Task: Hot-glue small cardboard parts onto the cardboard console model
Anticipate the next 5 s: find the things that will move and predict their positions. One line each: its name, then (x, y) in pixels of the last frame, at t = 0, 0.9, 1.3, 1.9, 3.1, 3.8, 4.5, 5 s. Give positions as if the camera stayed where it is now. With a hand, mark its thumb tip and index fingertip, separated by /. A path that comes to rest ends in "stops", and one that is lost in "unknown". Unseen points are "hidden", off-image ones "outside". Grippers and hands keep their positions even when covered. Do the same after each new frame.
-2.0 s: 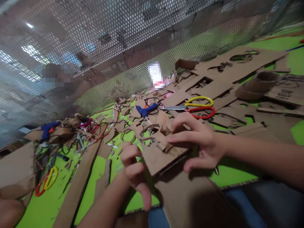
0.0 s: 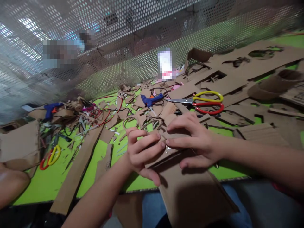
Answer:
cardboard console model: (166, 149) (164, 141) (161, 139) (161, 139) (159, 136) (158, 138) stops
small cardboard piece: (163, 137) (157, 136) (155, 136) (156, 136) (155, 134) (156, 137) (156, 139) (158, 143)
blue hot glue gun: (151, 100) (151, 100) (151, 100) (144, 94) (202, 111) (198, 116) (198, 134) hidden
left hand: (164, 190)/(164, 146) (160, 170)/(156, 137) (158, 167)/(154, 137) (159, 170)/(155, 139) (158, 165)/(153, 136) (158, 167)/(154, 138) (161, 169)/(155, 140) (159, 168)/(158, 144)
right hand: (180, 168)/(167, 144) (175, 103)/(174, 100) (164, 96)/(161, 93) (149, 99)/(148, 95) (206, 120)/(192, 117) (207, 127)/(196, 125) (203, 145)/(186, 134) unknown

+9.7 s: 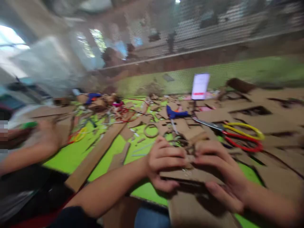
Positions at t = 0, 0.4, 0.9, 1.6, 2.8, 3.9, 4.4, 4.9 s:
small cardboard piece: (190, 160) (186, 162) (183, 160) (185, 161) (187, 161) (192, 166) stops
left hand: (183, 195)/(188, 166) (179, 186)/(177, 168) (179, 188)/(177, 163) (181, 187)/(180, 163) (181, 187)/(186, 168) (182, 187)/(189, 171) (182, 191)/(186, 171) (181, 191)/(187, 171)
right hand: (207, 185)/(195, 166) (209, 194)/(195, 165) (191, 160)/(191, 162) (191, 160)/(188, 159) (190, 163)/(195, 166) (199, 105)/(199, 108) (198, 89)/(205, 71) (201, 91)/(207, 79)

